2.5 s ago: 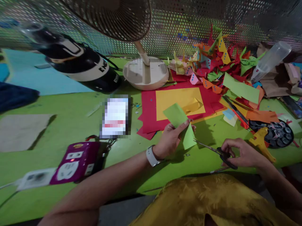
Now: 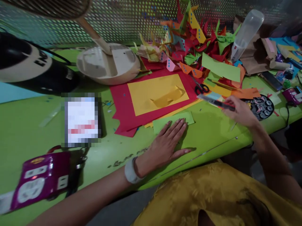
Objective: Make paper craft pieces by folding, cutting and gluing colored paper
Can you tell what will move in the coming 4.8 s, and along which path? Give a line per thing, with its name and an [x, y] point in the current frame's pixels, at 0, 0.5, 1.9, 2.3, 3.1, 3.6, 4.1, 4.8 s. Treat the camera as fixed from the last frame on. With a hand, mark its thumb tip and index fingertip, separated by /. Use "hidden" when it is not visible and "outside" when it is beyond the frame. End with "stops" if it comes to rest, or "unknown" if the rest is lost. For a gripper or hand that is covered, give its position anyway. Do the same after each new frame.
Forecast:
orange and black utility knife: [220, 104] [210, 123] [207, 125] [207, 126] [208, 125] [206, 125] [206, 128] [206, 125]
right hand: [222, 110]/[223, 105] [212, 124]/[217, 121] [214, 125]/[207, 121] [214, 126]/[208, 122] [216, 126]/[208, 121] [214, 127]/[207, 122] [213, 129]/[206, 125] [212, 127]/[205, 122]

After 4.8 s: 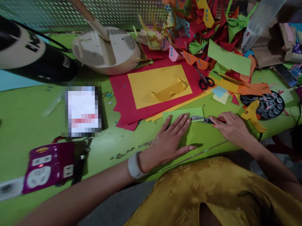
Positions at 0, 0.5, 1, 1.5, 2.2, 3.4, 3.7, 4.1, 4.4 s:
orange and black utility knife: [209, 121] [208, 120] [207, 121] [204, 121] [203, 122] [198, 123] [200, 122] [208, 102] [210, 94]
left hand: [194, 149]/[193, 118] [190, 151]/[187, 119] [191, 150]/[188, 119] unknown
right hand: [215, 124]/[209, 118] [215, 123]/[209, 118] [214, 125]/[207, 120] [211, 126]/[205, 120] [211, 125]/[204, 120] [208, 126]/[200, 120] [208, 125]/[201, 119] [215, 108]/[210, 100] [216, 100]/[214, 92]

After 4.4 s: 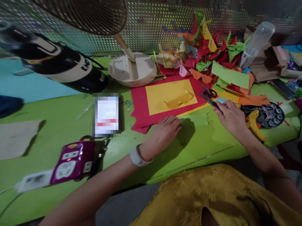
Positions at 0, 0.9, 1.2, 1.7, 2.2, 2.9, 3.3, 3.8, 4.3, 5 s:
black-handled scissors: [209, 92] [209, 92] [209, 92] [209, 92] [209, 92] [209, 96] [202, 118] [200, 125] [200, 125] [203, 125]
orange and black utility knife: [213, 104] [215, 104] [220, 110] [216, 102] hidden hidden [227, 105] stops
thin green paper strip: hidden [192, 113] [184, 119] [185, 121] [185, 121] [186, 123] [185, 120] [182, 119] [181, 120] [184, 120]
left hand: [181, 126]/[182, 126] [188, 129]/[186, 133] [184, 119]/[185, 123] [184, 121]/[185, 124] [183, 121]/[186, 125] [182, 121]/[188, 126] [183, 121]/[188, 125] [182, 120]/[187, 124] [181, 120]/[186, 122] [183, 122]/[190, 123]
right hand: [218, 109]/[217, 102] [203, 123]/[207, 123] [198, 129]/[201, 129] [222, 110]/[219, 104] [213, 98]/[215, 95] [212, 103]/[214, 105] [204, 128]/[208, 122] [206, 135]/[206, 127] [207, 134]/[207, 127] [210, 133]/[210, 127]

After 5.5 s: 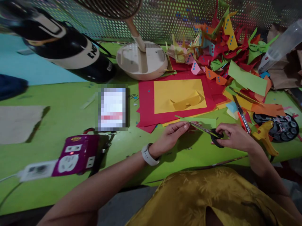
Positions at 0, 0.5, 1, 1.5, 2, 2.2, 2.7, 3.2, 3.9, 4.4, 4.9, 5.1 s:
black-handled scissors: [210, 133] [210, 133] [210, 133] [213, 127] [219, 121] [207, 129] [208, 137] [208, 137] [207, 137] [206, 136] [218, 120] [219, 112]
thin green paper strip: [192, 124] [191, 123] [191, 123] [194, 126] [184, 120] [179, 115] [182, 117] [185, 121] [183, 123] [182, 126] [181, 119] hidden
folded yellow paper boat: [186, 101] [186, 101] [186, 101] [186, 101] [186, 101] [186, 101] [186, 101] [218, 97] [221, 96] stops
yellow paper sheet: [179, 96] [179, 96] [179, 96] [179, 96] [179, 96] [179, 96] [179, 96] [179, 96] [179, 96] [179, 96] [184, 100] [184, 102]
left hand: [191, 126]/[197, 125] [190, 125]/[194, 127] [191, 125]/[195, 126] [190, 125]/[193, 127] [189, 119]/[185, 125] [185, 115]/[184, 119] [187, 117]/[186, 122] [189, 120]/[189, 125] [189, 118]/[189, 124] [185, 116]/[186, 121] [186, 118]/[186, 119] [185, 123]/[190, 116]
right hand: [216, 140]/[215, 136] [214, 139]/[215, 136] [214, 139]/[214, 135] [210, 134]/[216, 130] [213, 127]/[221, 124] [212, 133]/[214, 130] [204, 113]/[202, 110] [225, 98]/[224, 94] [207, 129]/[207, 121] [213, 139]/[213, 134] [219, 129]/[219, 123] [214, 127]/[215, 121]

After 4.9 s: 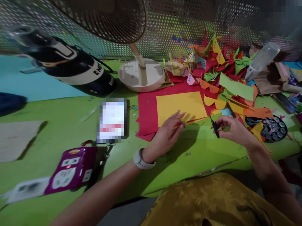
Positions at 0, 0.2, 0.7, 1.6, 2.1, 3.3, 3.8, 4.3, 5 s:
black-handled scissors: [213, 123] [213, 116] [215, 118] [208, 118] [210, 121] [204, 132] stops
thin green paper strip: [179, 126] hidden hidden hidden [188, 130] [189, 122] stops
yellow paper sheet: [181, 108] [182, 109] [186, 115] [182, 107] [184, 119] [182, 116] stops
left hand: [183, 125]/[184, 126] [183, 130]/[187, 123] [183, 141]/[185, 141] [187, 123]/[190, 122] [187, 135]/[189, 136] [191, 122]/[192, 125] [191, 121]/[191, 126] [191, 121]/[191, 127] [190, 119]/[191, 124]
right hand: [215, 133]/[214, 128] [210, 131]/[211, 125] [211, 132]/[210, 117] [208, 132]/[207, 124] [207, 133]/[207, 125] [199, 144]/[203, 138] stops

